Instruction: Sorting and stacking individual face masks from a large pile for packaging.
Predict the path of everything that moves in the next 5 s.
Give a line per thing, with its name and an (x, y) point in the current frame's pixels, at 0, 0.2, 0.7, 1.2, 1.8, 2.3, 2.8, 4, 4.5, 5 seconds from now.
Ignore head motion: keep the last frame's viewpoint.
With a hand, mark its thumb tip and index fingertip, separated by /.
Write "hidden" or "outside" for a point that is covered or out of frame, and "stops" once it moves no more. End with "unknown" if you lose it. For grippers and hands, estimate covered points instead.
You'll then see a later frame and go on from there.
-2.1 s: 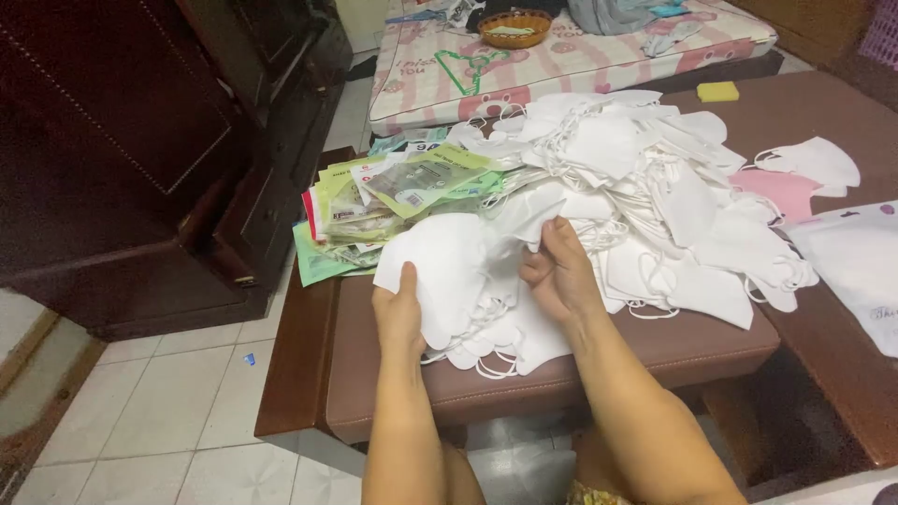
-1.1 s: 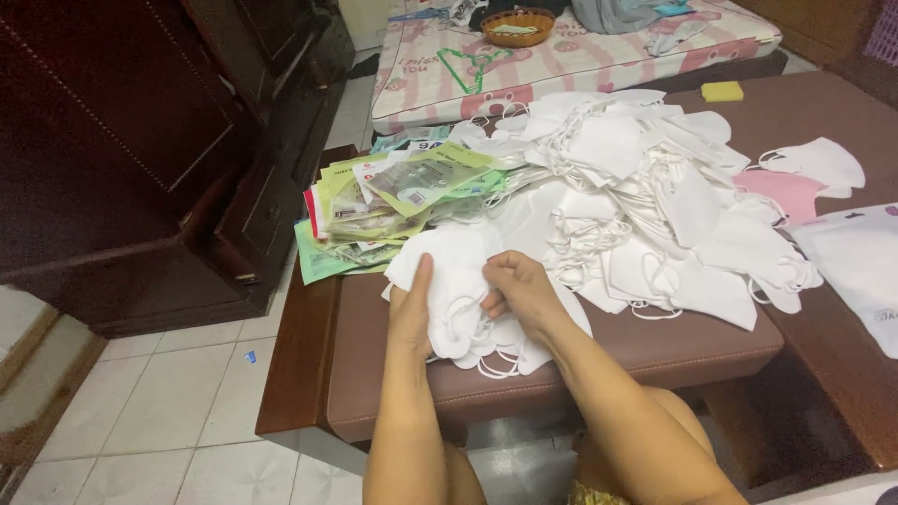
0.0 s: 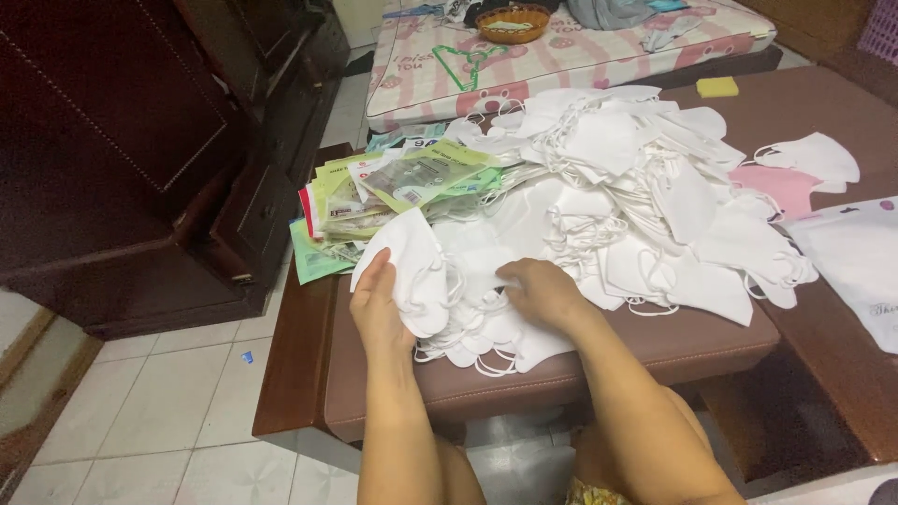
stack of white face masks: (403, 269) (400, 270) (424, 282) (406, 269) (390, 268) (411, 274) (425, 279) (426, 282) (385, 269) (384, 265)
white face mask: (481, 262) (485, 242) (436, 261) hidden hidden hidden hidden hidden hidden hidden
white face mask: hidden hidden hidden (473, 251) (471, 243) (490, 232) (443, 272) hidden hidden hidden
left hand: (389, 266)/(382, 253) (384, 267)/(377, 254) (393, 252)/(408, 254) (394, 267)/(343, 242) (376, 275)/(376, 256) (400, 279)/(403, 260) (411, 256)/(409, 256) (396, 260)/(404, 257) (369, 272)/(316, 256) (363, 274)/(363, 256)
right hand: (515, 291)/(501, 272) (522, 259)/(516, 249) (480, 282)/(465, 273) (481, 310)/(471, 281) (522, 258)/(518, 249) (526, 249)/(523, 239) (477, 284)/(467, 272) (465, 285)/(459, 275) (464, 301)/(457, 273) (496, 259)/(492, 251)

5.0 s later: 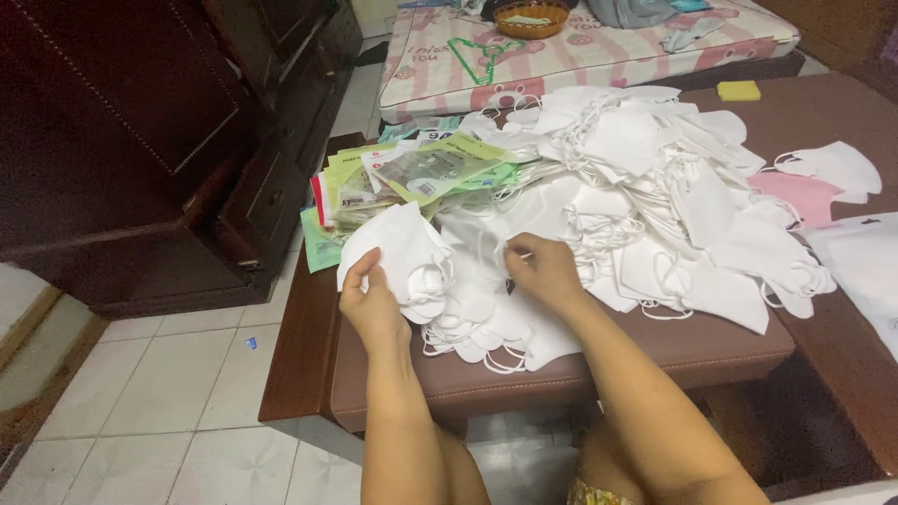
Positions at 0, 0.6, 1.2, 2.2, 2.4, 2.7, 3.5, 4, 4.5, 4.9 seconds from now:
stack of white face masks: (397, 258) (425, 270) (417, 266) (410, 260) (440, 275) (444, 276) (408, 259) (401, 259) (438, 269) (421, 265)
white face mask: (474, 241) (461, 234) (436, 249) hidden hidden hidden hidden hidden hidden hidden
white face mask: hidden hidden hidden (526, 199) (465, 243) (451, 255) hidden hidden hidden hidden
white face mask: hidden hidden hidden hidden hidden hidden (482, 245) (477, 251) (469, 201) (428, 253)
left hand: (376, 266)/(376, 248) (407, 259)/(409, 249) (407, 258)/(400, 246) (390, 271)/(391, 255) (402, 251)/(421, 253) (405, 247)/(423, 246) (380, 260)/(352, 243) (371, 264)/(365, 250) (398, 251)/(410, 248) (392, 259)/(386, 257)
right hand: (509, 257)/(506, 248) (499, 257)/(491, 246) (474, 273)/(471, 257) (540, 237)/(527, 228) (508, 263)/(488, 240) (488, 271)/(473, 257) (477, 303)/(462, 290) (502, 272)/(488, 268) (509, 257)/(495, 235) (479, 289)/(462, 268)

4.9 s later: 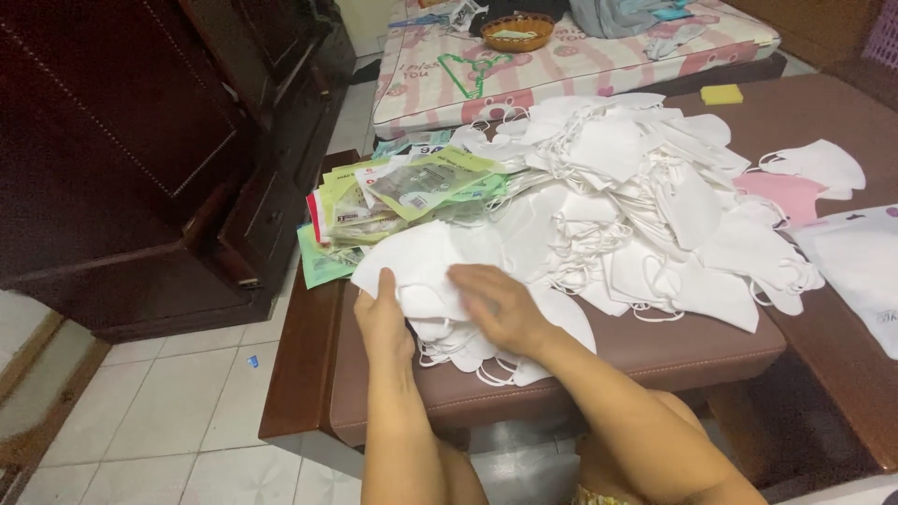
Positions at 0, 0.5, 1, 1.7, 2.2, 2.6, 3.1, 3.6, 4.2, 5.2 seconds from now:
stack of white face masks: (413, 275) (399, 270) (386, 271) (419, 277) (434, 280) (383, 270) (395, 274) (422, 280) (402, 264) (429, 269)
white face mask: hidden (474, 255) (478, 240) (426, 263) hidden hidden hidden hidden hidden hidden
white face mask: hidden hidden hidden hidden hidden (467, 252) (475, 235) (427, 263) hidden hidden
white face mask: hidden hidden hidden hidden hidden hidden hidden hidden (472, 253) (440, 261)
left hand: (384, 269)/(378, 268) (365, 267)/(359, 267) (349, 269)/(343, 269) (399, 262)/(386, 266) (415, 270)/(402, 268) (346, 279)/(352, 276) (365, 271)/(360, 273) (363, 259)/(383, 259) (375, 278)/(366, 260) (420, 261)/(415, 255)
right hand: (469, 296)/(453, 277) (478, 319)/(464, 311) (520, 256)/(511, 243) (469, 303)/(452, 290) (492, 268)/(480, 261) (464, 309)/(464, 270) (508, 252)/(506, 247) (457, 298)/(442, 282) (473, 297)/(470, 271) (471, 284)/(462, 268)

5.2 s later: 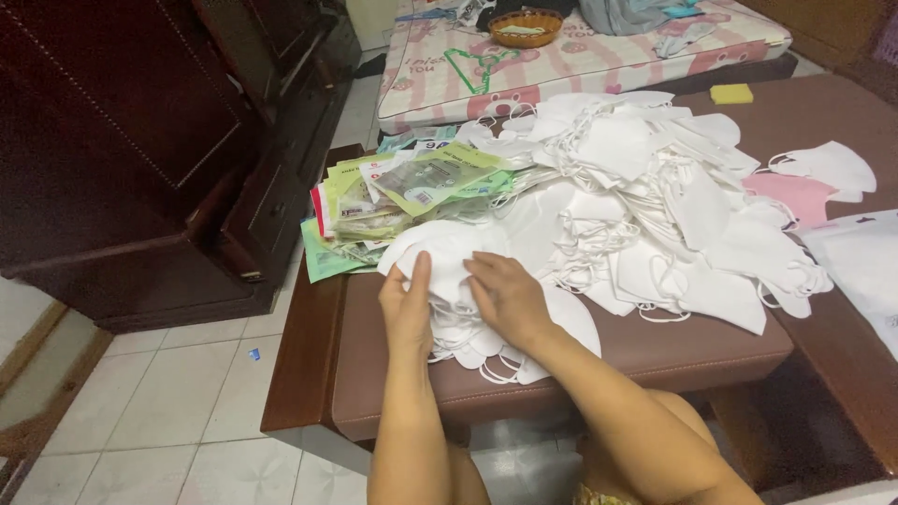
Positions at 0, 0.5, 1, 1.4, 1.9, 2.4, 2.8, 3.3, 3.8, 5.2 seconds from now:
stack of white face masks: (432, 265) (402, 262) (397, 262) (395, 261) (394, 261) (391, 261) (415, 264) (409, 266) (399, 260) (393, 260)
white face mask: hidden (472, 251) (472, 251) (472, 251) (472, 251) (471, 254) (472, 231) (414, 259) hidden hidden
left hand: (423, 257)/(418, 251) (377, 270)/(367, 255) (374, 270)/(366, 257) (369, 271)/(361, 258) (368, 270)/(360, 257) (366, 271)/(357, 259) (385, 258)/(384, 253) (386, 270)/(373, 260) (375, 272)/(367, 258) (374, 269)/(363, 256)
right hand: (475, 280)/(465, 264) (473, 302)/(471, 278) (487, 294)/(478, 282) (494, 284)/(486, 257) (484, 299)/(480, 272) (491, 285)/(486, 277) (493, 251)/(493, 237) (480, 277)/(479, 252) (485, 305)/(476, 289) (483, 294)/(471, 282)

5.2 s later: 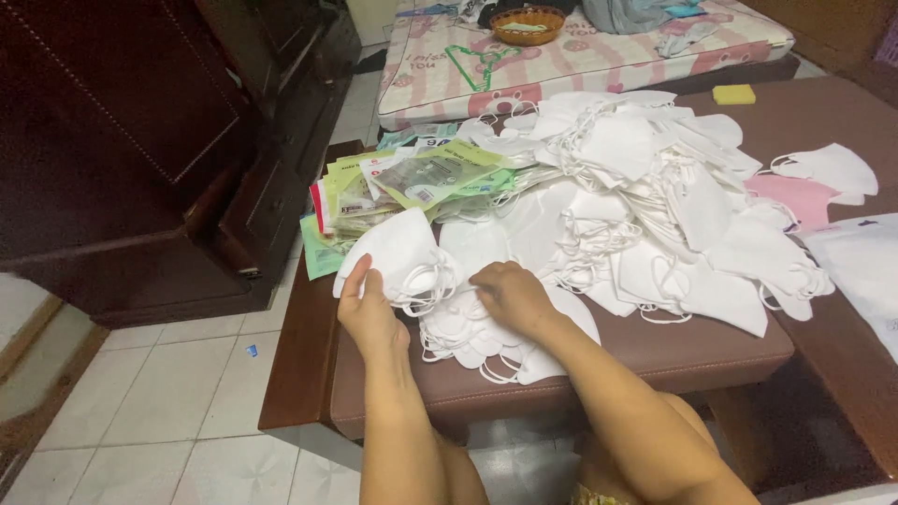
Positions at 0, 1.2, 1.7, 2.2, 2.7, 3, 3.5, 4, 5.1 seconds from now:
stack of white face masks: (394, 258) (407, 264) (398, 263) (391, 260) (446, 286) (439, 281) (406, 274) stops
white face mask: (473, 248) (414, 257) hidden hidden hidden hidden hidden hidden hidden
white face mask: hidden hidden (474, 249) (486, 246) (453, 279) (445, 280) hidden hidden hidden
white face mask: hidden hidden hidden hidden hidden hidden (475, 250) (479, 262) (483, 272)
left hand: (375, 267)/(364, 253) (388, 261)/(375, 257) (380, 270)/(373, 255) (372, 268)/(368, 254) (410, 252)/(433, 260) (419, 270)/(415, 271) (385, 266)/(380, 267) stops
right hand: (484, 292)/(472, 280) (472, 271)/(472, 246) (486, 288)/(475, 281) (533, 238)/(524, 231) (489, 269)/(476, 267) (491, 259)/(485, 243) (467, 296)/(473, 259) (494, 280)/(496, 259) (505, 272)/(509, 263)

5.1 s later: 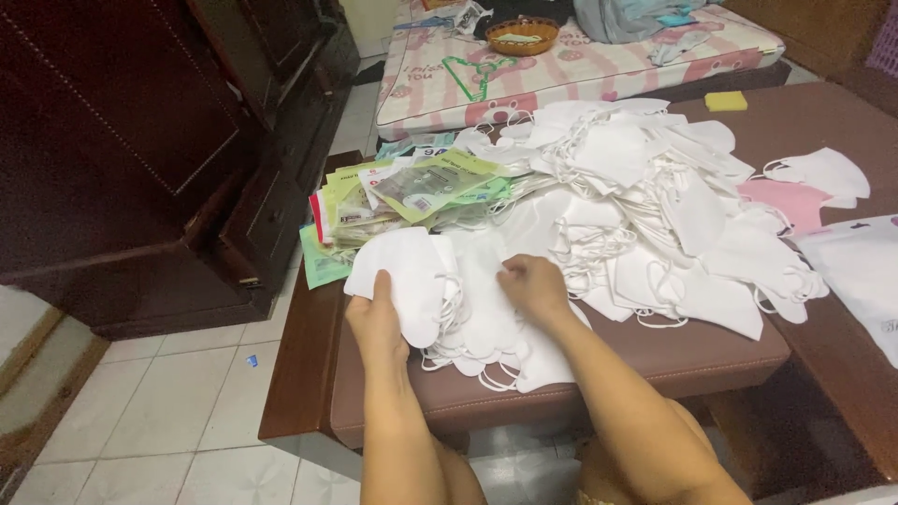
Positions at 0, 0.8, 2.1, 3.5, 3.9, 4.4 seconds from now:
stack of white face masks: (404, 279) (428, 286) (419, 281) (393, 273) stops
white face mask: hidden hidden (518, 227) (395, 270) hidden hidden
left hand: (382, 274)/(376, 273) (431, 273)/(419, 275) (403, 265)/(395, 273) (370, 266)/(375, 267) (376, 265)/(376, 266) (381, 270)/(372, 269)
right hand: (503, 277)/(507, 268) (497, 258)/(498, 254) (563, 222)/(562, 220) (487, 288)/(496, 259) (476, 293)/(492, 253) (495, 264)/(501, 257)

